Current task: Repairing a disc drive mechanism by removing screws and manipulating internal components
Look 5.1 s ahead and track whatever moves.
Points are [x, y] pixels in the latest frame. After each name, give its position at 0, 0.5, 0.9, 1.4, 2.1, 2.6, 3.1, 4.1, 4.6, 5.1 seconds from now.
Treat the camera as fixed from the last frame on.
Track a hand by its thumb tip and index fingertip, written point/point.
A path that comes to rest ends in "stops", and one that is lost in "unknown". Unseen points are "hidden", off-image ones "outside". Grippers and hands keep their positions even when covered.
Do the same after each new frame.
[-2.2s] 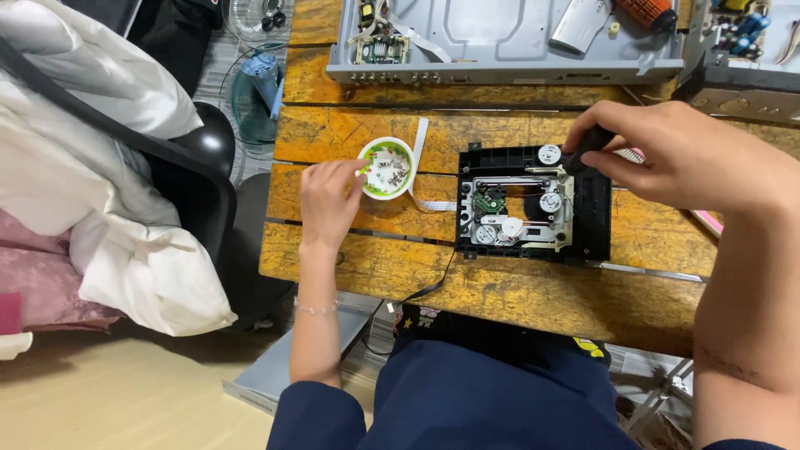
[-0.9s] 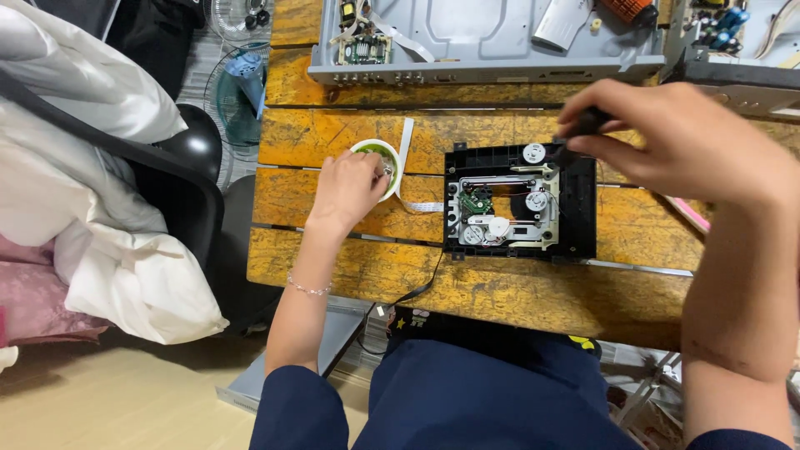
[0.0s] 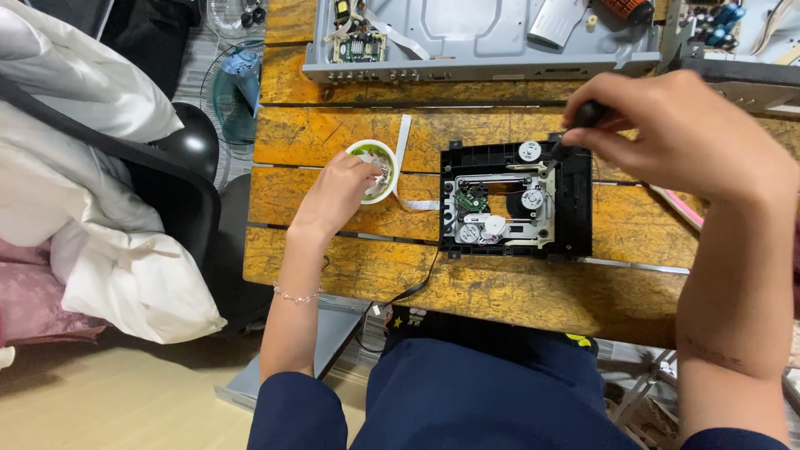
black-handled screwdriver: [574, 131] [592, 147] [616, 141] [635, 130] [639, 129] [626, 131] [619, 135] [615, 127] [612, 124] [623, 118]
left hand: [370, 182]/[377, 174] [446, 178]/[461, 169] [512, 163]/[544, 165] [554, 171]/[552, 172] [537, 162]/[547, 174] [535, 174]/[552, 167] [527, 160]/[536, 169] [540, 168]/[535, 160] [528, 161]/[529, 163] [371, 161]/[362, 157]
right hand: [573, 142]/[571, 117] [602, 148]/[592, 130] [623, 147]/[614, 120] [637, 134]/[635, 106] [638, 134]/[642, 99] [623, 140]/[629, 101] [618, 139]/[623, 106] [613, 131]/[619, 95] [610, 128]/[611, 98] [622, 116]/[625, 85]

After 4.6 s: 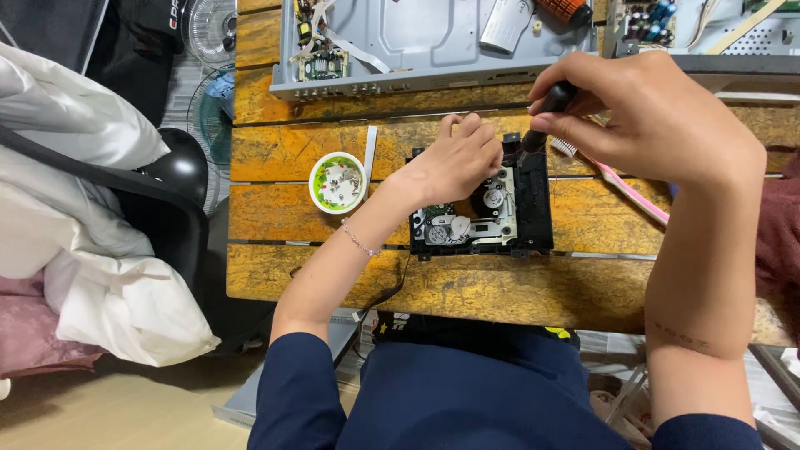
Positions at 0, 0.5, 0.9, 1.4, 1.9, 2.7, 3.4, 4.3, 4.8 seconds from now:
black-handled screwdriver: [544, 121] [553, 115] [551, 114] [567, 103] [599, 94] [640, 83] [626, 82] [584, 93] [578, 95]
left hand: [489, 161]/[490, 163] [338, 172]/[330, 169] [327, 187]/[325, 186] [326, 185]/[321, 178] [484, 278]/[493, 227] [316, 179]/[333, 175] [385, 181]/[388, 178] [504, 168]/[503, 166] [498, 166]/[500, 169]
right hand: [543, 125]/[540, 97] [552, 113]/[551, 84] [552, 105]/[549, 82] [574, 95]/[569, 70] unknown

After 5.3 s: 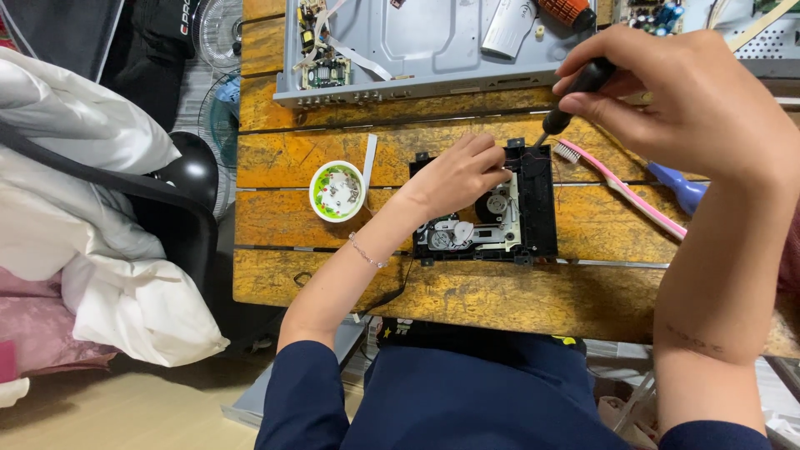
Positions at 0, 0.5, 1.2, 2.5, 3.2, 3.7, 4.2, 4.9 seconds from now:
black-handled screwdriver: [569, 106] [520, 123] [511, 133] [498, 151] hidden hidden hidden [534, 141]
left hand: [495, 179]/[506, 172] [494, 176]/[489, 165] [504, 189]/[499, 174] [502, 186]/[496, 167] [503, 188]/[497, 171] [502, 190]/[499, 169] [501, 189]/[493, 177] [418, 209]/[422, 189]
right hand: [569, 106]/[569, 74] [515, 144]/[509, 115] [510, 155]/[504, 135] [484, 161]/[507, 154] [498, 160]/[506, 161] [482, 170]/[460, 139] [483, 171]/[478, 140] [510, 108]/[566, 122]

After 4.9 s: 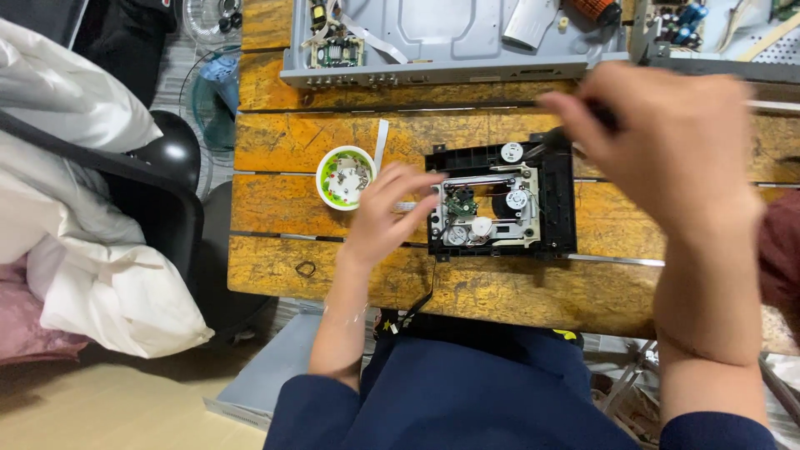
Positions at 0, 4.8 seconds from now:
left hand: [436, 199]/[441, 178] [350, 167]/[350, 162]

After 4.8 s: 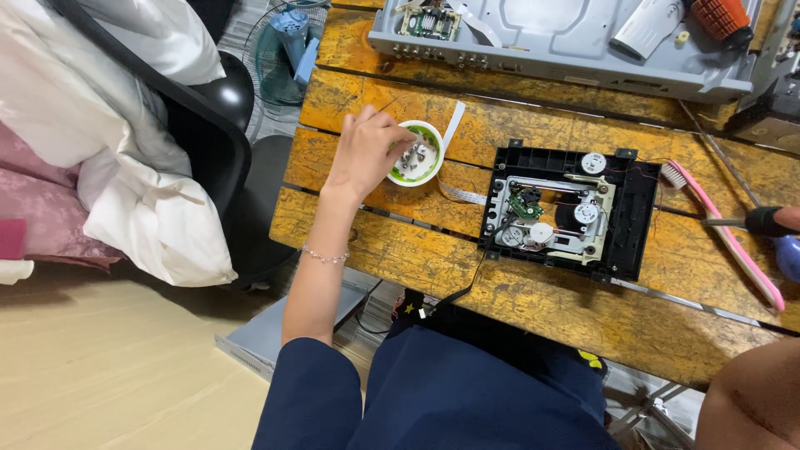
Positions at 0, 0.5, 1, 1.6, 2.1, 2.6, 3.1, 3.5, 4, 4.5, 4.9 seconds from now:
black-handled screwdriver: hidden hidden [759, 226] [764, 227] [752, 223] [744, 218] [736, 220] [732, 217] [728, 216] [729, 212] [722, 209]
left hand: [409, 147]/[410, 142] [413, 147]/[410, 147] [413, 147]/[407, 145] [408, 159]/[409, 154] [412, 155]/[408, 152] [470, 197]/[474, 189] [496, 194]/[492, 190] [492, 196]/[490, 191] [490, 192]/[491, 185] [494, 200]/[494, 193] [584, 265]/[586, 259]

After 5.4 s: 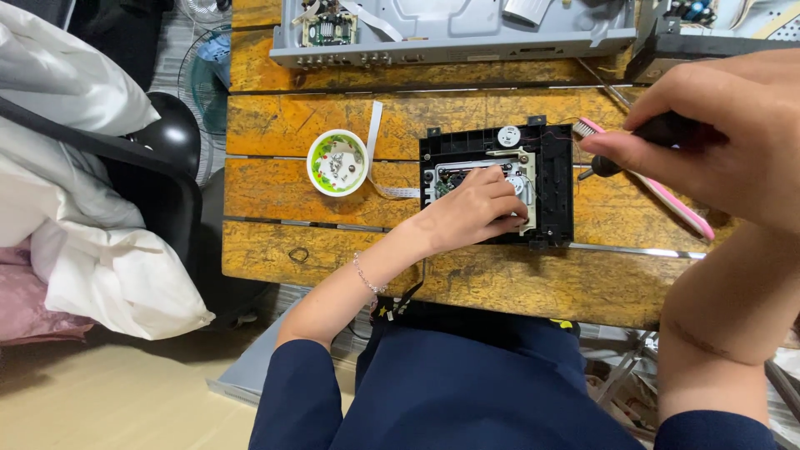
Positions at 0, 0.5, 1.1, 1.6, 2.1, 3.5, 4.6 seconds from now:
black-handled screwdriver: [629, 150] [632, 150] [629, 153] [605, 160] [687, 262] [664, 270] [661, 273]
left hand: [522, 225]/[519, 216] [500, 206]/[505, 213] [513, 202]/[517, 208] [524, 217]/[526, 215] [522, 203]/[520, 213] [528, 199]/[519, 202] [322, 167]/[320, 168]
right hand: [585, 149]/[632, 129] [586, 149]/[632, 130] [578, 159]/[631, 133] [553, 169]/[610, 153] [762, 245]/[765, 265] [740, 258]/[723, 279] [740, 263]/[727, 284]

